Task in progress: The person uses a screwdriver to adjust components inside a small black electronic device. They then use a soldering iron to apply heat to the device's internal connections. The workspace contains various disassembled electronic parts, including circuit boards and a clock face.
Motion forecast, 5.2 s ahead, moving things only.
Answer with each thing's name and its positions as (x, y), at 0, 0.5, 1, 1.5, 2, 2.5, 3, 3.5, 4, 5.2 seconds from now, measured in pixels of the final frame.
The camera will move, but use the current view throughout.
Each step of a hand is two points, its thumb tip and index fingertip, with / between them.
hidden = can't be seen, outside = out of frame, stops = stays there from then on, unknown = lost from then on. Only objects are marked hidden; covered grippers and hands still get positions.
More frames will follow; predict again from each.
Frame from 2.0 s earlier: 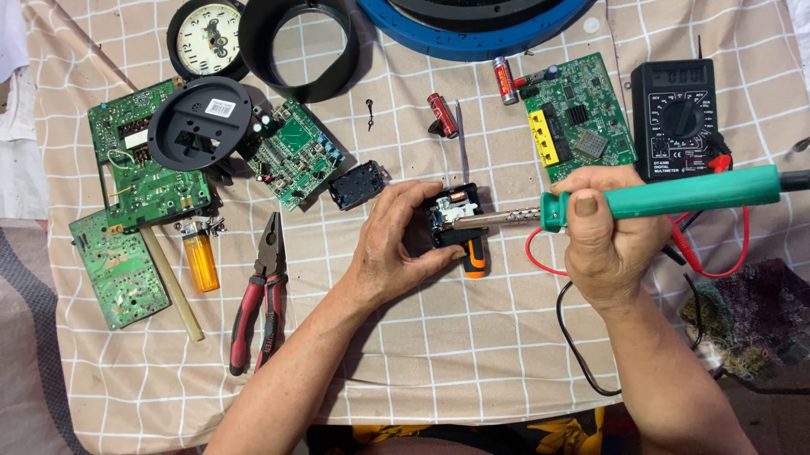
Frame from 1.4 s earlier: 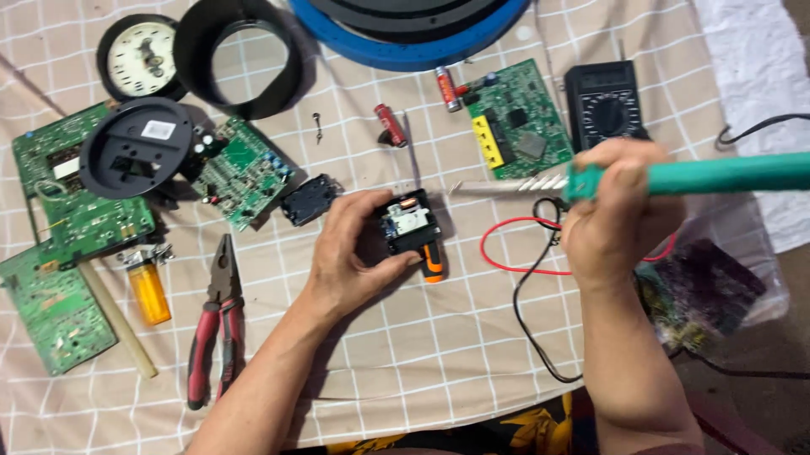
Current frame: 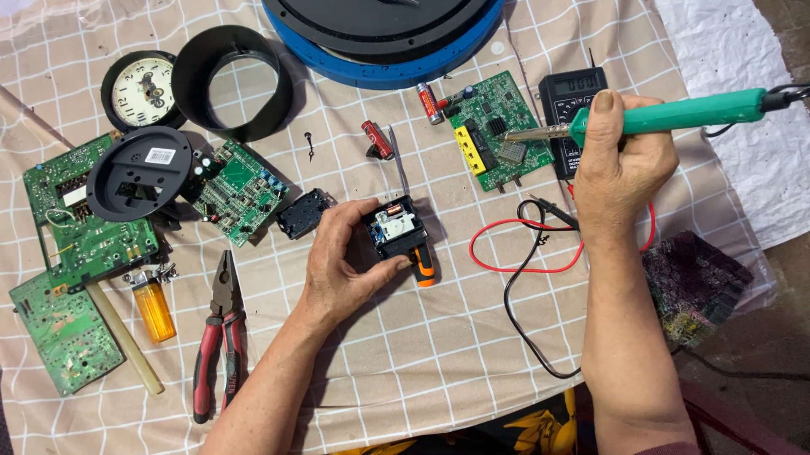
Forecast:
green-handled soldering iron: (645, 120) (634, 121) (631, 145) (579, 164) (565, 163) (557, 165) (558, 165) (676, 128) (669, 112) (651, 114)
right hand: (610, 94)/(604, 112) (604, 93)/(598, 111) (638, 121)/(604, 135) (560, 149)/(534, 159) (547, 150)/(523, 160) (536, 153)/(516, 162) (537, 152)/(517, 162) (666, 104)/(629, 124) (648, 84)/(635, 109) (641, 84)/(629, 110)

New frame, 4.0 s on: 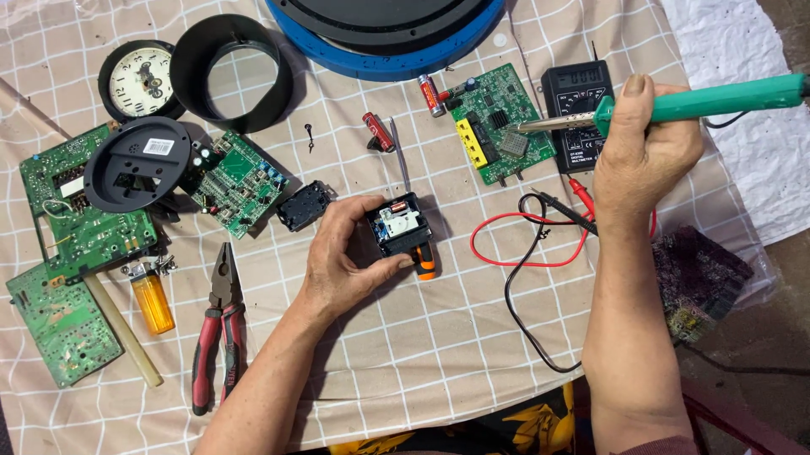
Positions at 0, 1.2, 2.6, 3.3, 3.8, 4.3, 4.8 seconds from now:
green-handled soldering iron: (664, 109) (649, 110) (536, 213) (578, 199) (556, 203) (546, 205) (617, 161)
right hand: (644, 80)/(631, 105) (637, 80)/(625, 106) (487, 206)/(483, 189) (549, 192)/(527, 188) (522, 198)/(502, 196) (508, 203)/(495, 199) (621, 135)/(586, 139)

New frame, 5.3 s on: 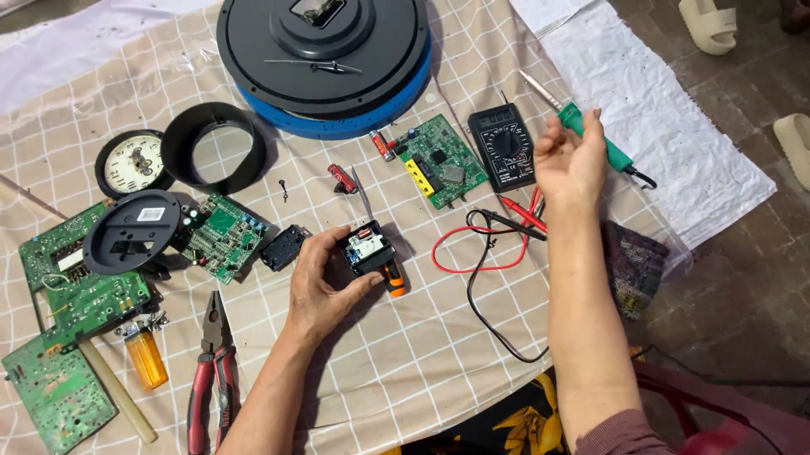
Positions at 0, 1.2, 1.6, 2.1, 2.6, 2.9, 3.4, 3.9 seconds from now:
small black clock mechanism: (366, 246) (368, 246) (367, 247) (360, 242) (329, 233) (334, 234) (328, 233) (314, 231)
orange and black screwdriver: (390, 270) (390, 270) (390, 270) (390, 270) (380, 249) (392, 232) (397, 230) (392, 250)
left hand: (382, 277)/(346, 228) (379, 275)/(349, 230) (384, 276)/(348, 229) (377, 266)/(337, 223) (354, 255)/(304, 223) (357, 256)/(306, 221) (351, 253)/(300, 217) (334, 251)/(289, 217)
right hand: (594, 105)/(568, 126) (618, 105)/(615, 104) (555, 112)/(557, 107) (485, 139)/(483, 137) (369, 262)/(376, 237) (395, 247)/(391, 218) (389, 210)/(389, 206) (353, 181)/(344, 161)

